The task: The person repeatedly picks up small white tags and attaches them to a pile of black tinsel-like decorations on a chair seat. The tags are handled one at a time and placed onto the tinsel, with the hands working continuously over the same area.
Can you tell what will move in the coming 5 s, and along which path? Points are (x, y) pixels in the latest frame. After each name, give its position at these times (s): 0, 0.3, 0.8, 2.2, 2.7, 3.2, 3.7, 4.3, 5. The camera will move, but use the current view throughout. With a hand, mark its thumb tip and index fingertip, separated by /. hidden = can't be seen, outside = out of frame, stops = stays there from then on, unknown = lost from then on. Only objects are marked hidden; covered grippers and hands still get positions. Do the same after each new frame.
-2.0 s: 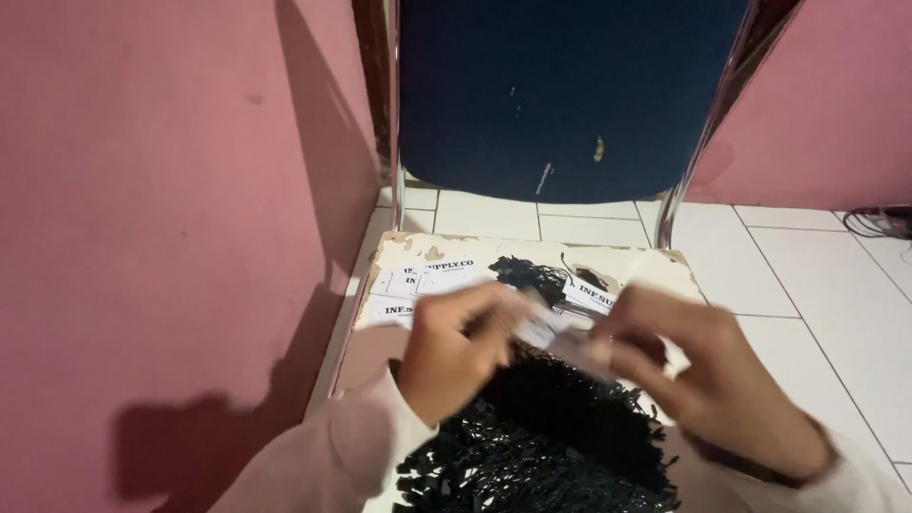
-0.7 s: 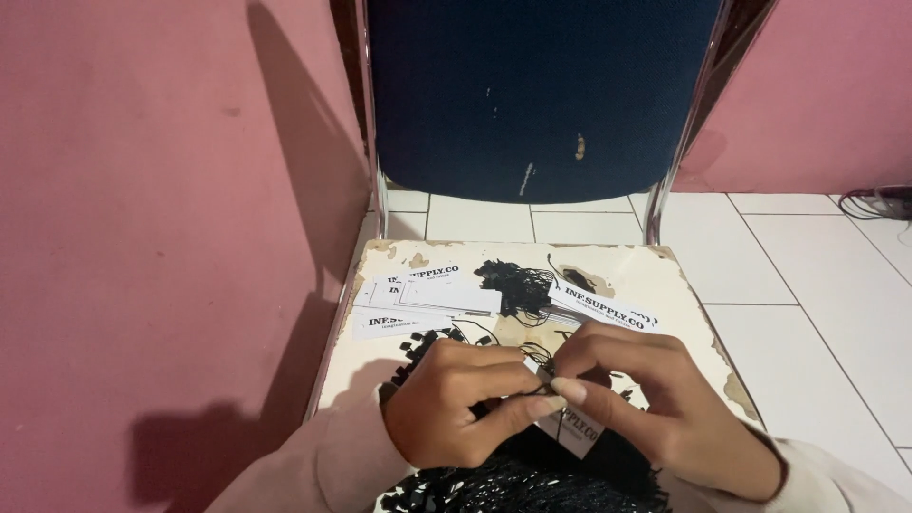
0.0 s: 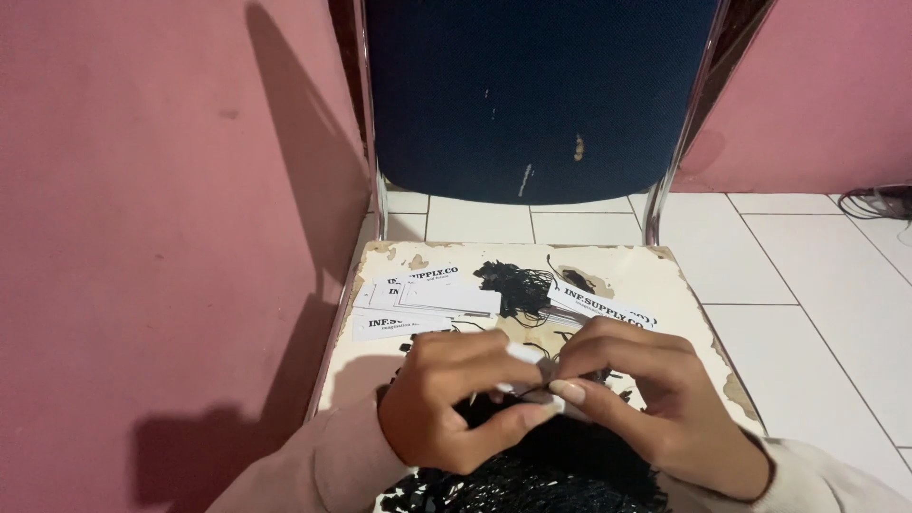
white printed tag: (549, 392) (545, 340) (505, 278) (548, 348) (561, 350) (571, 343) (574, 347) (595, 367) (585, 362)
black tag string: (534, 390) (522, 354) hidden (525, 367) (540, 357) (546, 361) (540, 369) (547, 389) (549, 386)
left hand: (541, 408)/(544, 385) (512, 357)/(529, 347) (474, 318)/(472, 291) (514, 358)/(521, 362) (521, 369)/(538, 365) (529, 361)/(536, 353) (539, 379)/(543, 381) (543, 394)/(549, 388) (538, 388)/(541, 386)
right hand: (565, 384)/(556, 389) (552, 419)/(539, 408) (528, 398)/(525, 396) (556, 379)/(541, 370) (557, 364)/(552, 355) (593, 341)/(584, 338) (557, 363)/(550, 353) (570, 353)/(568, 351) (570, 358)/(566, 356)

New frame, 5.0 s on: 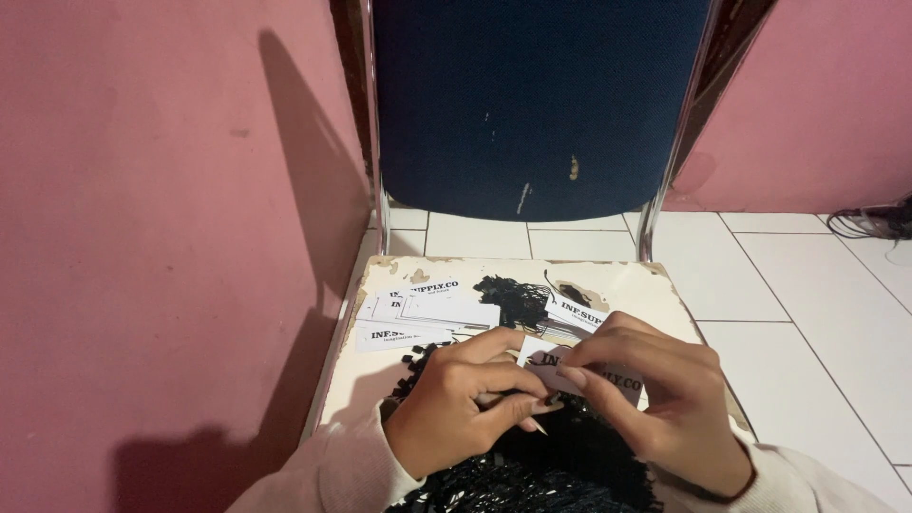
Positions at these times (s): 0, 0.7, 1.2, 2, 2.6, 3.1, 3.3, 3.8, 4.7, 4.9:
white printed tag: (584, 373) (576, 371) (574, 371) (628, 306) (603, 307) (600, 310) (600, 310) (606, 316) (623, 334) (623, 334)
white printed tag: (450, 309) (450, 309) (450, 309) hidden hidden (453, 313) (450, 311) (476, 303) (542, 343) (492, 314)
black tag string: (550, 398) (546, 388) (550, 397) (520, 289) (521, 287) hidden hidden hidden hidden hidden
left hand: (539, 400)/(542, 398) (542, 397)/(541, 401) (542, 396)/(547, 392) (489, 304)/(481, 285) (487, 292)/(502, 274) (465, 332)/(465, 307) (463, 332)/(459, 304) (466, 299)/(485, 257) (487, 338)/(484, 345) (431, 317)/(439, 319)
right hand: (571, 369)/(567, 368) (564, 370)/(555, 371) (562, 371)/(553, 363) (598, 310)/(596, 285) (575, 314)/(569, 297) (574, 312)/(567, 291) (581, 306)/(571, 287) (539, 367)/(521, 324) (575, 363)/(561, 356) (537, 400)/(537, 401)

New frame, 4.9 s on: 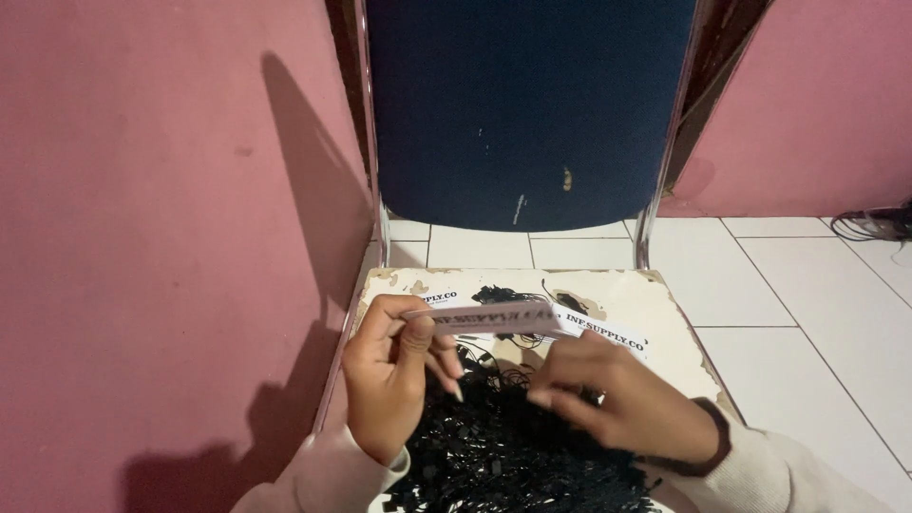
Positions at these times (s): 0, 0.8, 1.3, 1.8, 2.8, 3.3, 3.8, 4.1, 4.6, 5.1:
white printed tag: (487, 318) (539, 414) (585, 455) (544, 341) (536, 331) (576, 354) (576, 353) (571, 350) (574, 347) (544, 373)
black tag string: hidden hidden (535, 391) (512, 365) (472, 319) (514, 350) (519, 363) stops
left hand: (428, 321)/(436, 323) (492, 361)/(499, 369) (526, 411)/(531, 411) (463, 343)/(474, 344) (485, 338)/(493, 327) (520, 370)/(528, 370) (522, 371)/(525, 400) (519, 383)/(535, 407) (523, 392)/(545, 388) (534, 392)/(536, 385)
right hand: (533, 401)/(534, 402) (548, 404)/(537, 401) (557, 393)/(551, 399) (535, 423)/(533, 424) (618, 431)/(651, 457) (554, 391)/(540, 381) (548, 397)/(542, 381) (549, 394)/(542, 374) (550, 393)/(543, 381) (549, 394)/(540, 389)

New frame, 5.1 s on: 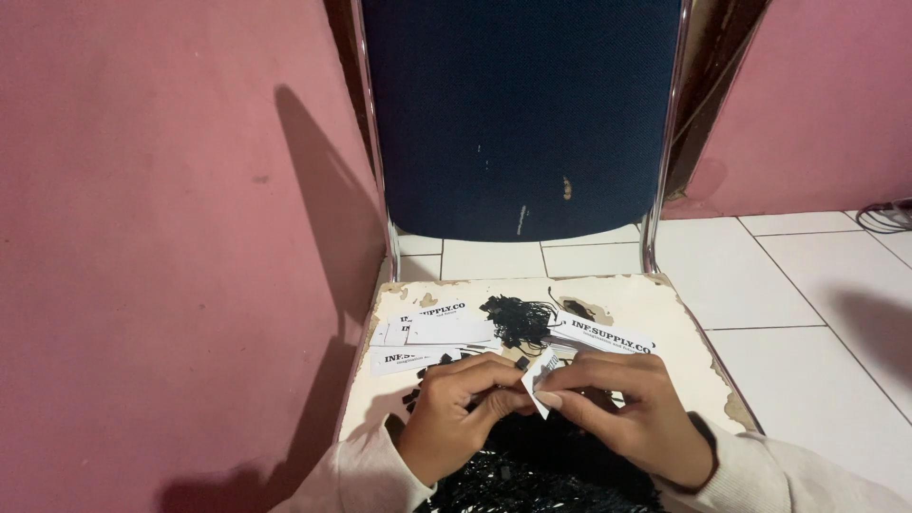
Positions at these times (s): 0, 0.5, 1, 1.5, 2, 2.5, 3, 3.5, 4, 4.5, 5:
white printed tag: (543, 378) (541, 395) (535, 412) (536, 398) (579, 355) (599, 328) (590, 336) (584, 336) (585, 330) (573, 321) (573, 321)
white printed tag: (452, 329) (452, 329) (452, 329) (452, 329) (452, 329) (452, 329) (444, 330) (437, 330) (436, 328) (482, 322) (456, 298)
black tag string: (523, 368) (529, 375) (521, 381) (509, 380) (470, 314) (496, 289) (503, 303) hidden hidden hidden hidden
left hand: (533, 397)/(536, 390) (524, 398)/(528, 403) (512, 403)/(519, 406) (487, 387)/(498, 392) (446, 311)/(458, 319) (486, 280)/(490, 286) (479, 296)/(483, 290) (452, 343)/(453, 320) (449, 338)/(451, 318) (470, 318)/(492, 316) (457, 304)/(449, 303)
right hand: (548, 397)/(539, 393) (559, 393)/(544, 366) (534, 463)/(526, 374) (517, 411)/(512, 411) (576, 367)/(564, 350) (573, 348)/(565, 321) (559, 363)/(573, 333) (559, 357)/(565, 328) (563, 352)/(566, 328) (506, 334)/(504, 286) (527, 305)/(530, 309)

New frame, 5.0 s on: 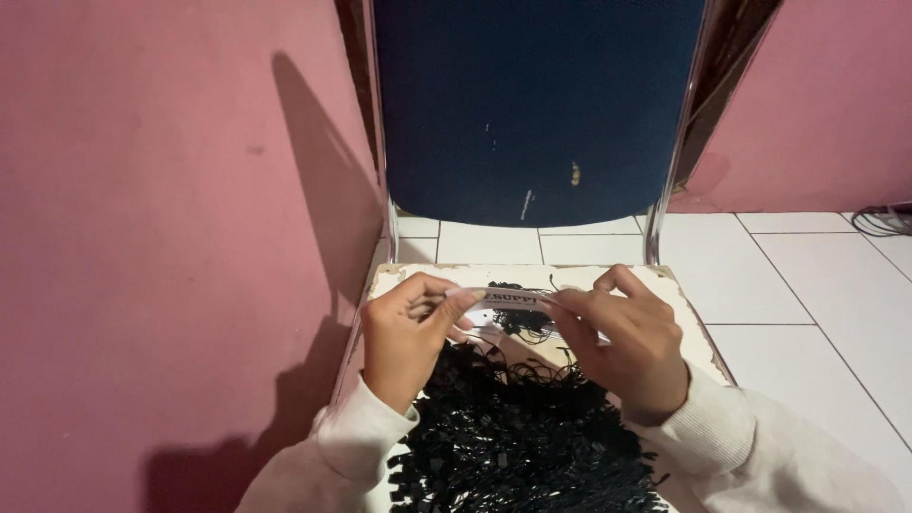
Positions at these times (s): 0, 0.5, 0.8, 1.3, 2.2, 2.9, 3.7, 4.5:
white printed tag: (503, 299) (488, 273) (502, 299) (521, 473) (494, 463) (470, 285) (539, 373) (539, 374)
black tag string: hidden hidden hidden (516, 418) (487, 404) (503, 383) (517, 363) (537, 368)
left hand: (477, 298)/(467, 296) (450, 281)/(443, 292) (461, 294)/(461, 300) (493, 425)/(494, 420) (462, 411)/(467, 412) (414, 303)/(416, 301) (515, 358)/(527, 365) (532, 364)/(542, 376)
right hand: (551, 302)/(555, 307) (502, 458)/(494, 453) (498, 464)/(508, 469) (510, 417)/(522, 415) (545, 396)/(508, 396) (598, 498)/(552, 485) (557, 404)/(544, 396) (549, 377)/(544, 382)

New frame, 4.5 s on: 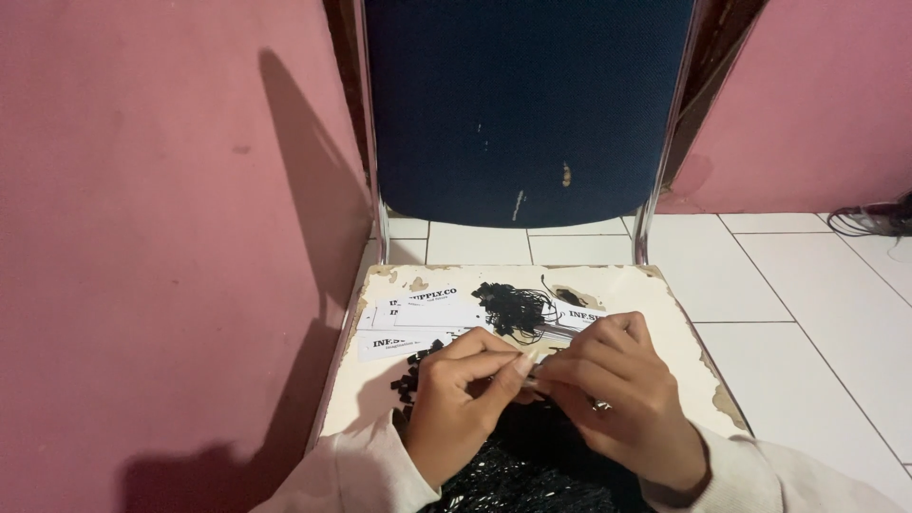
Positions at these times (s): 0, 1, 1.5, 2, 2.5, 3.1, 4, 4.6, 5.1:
white printed tag: (544, 369) (535, 395) (543, 387) (588, 328) (593, 326) (583, 311) stops
black tag string: (534, 365) (528, 386) (517, 374) (459, 294) (492, 270) (503, 282) (491, 280) stops
left hand: (530, 361)/(539, 373) (525, 393)/(531, 384) (505, 358)/(509, 369) (433, 288)/(442, 286) (473, 262)/(475, 267) (489, 271)/(495, 267) (483, 269)/(492, 261) stops
right hand: (547, 373)/(542, 379) (529, 407)/(544, 405) (540, 403)/(539, 374) (575, 341)/(560, 292) (561, 345)/(551, 300) (564, 334)/(554, 292) (576, 340)/(568, 306) (561, 347)/(560, 312) (554, 340)/(561, 304)

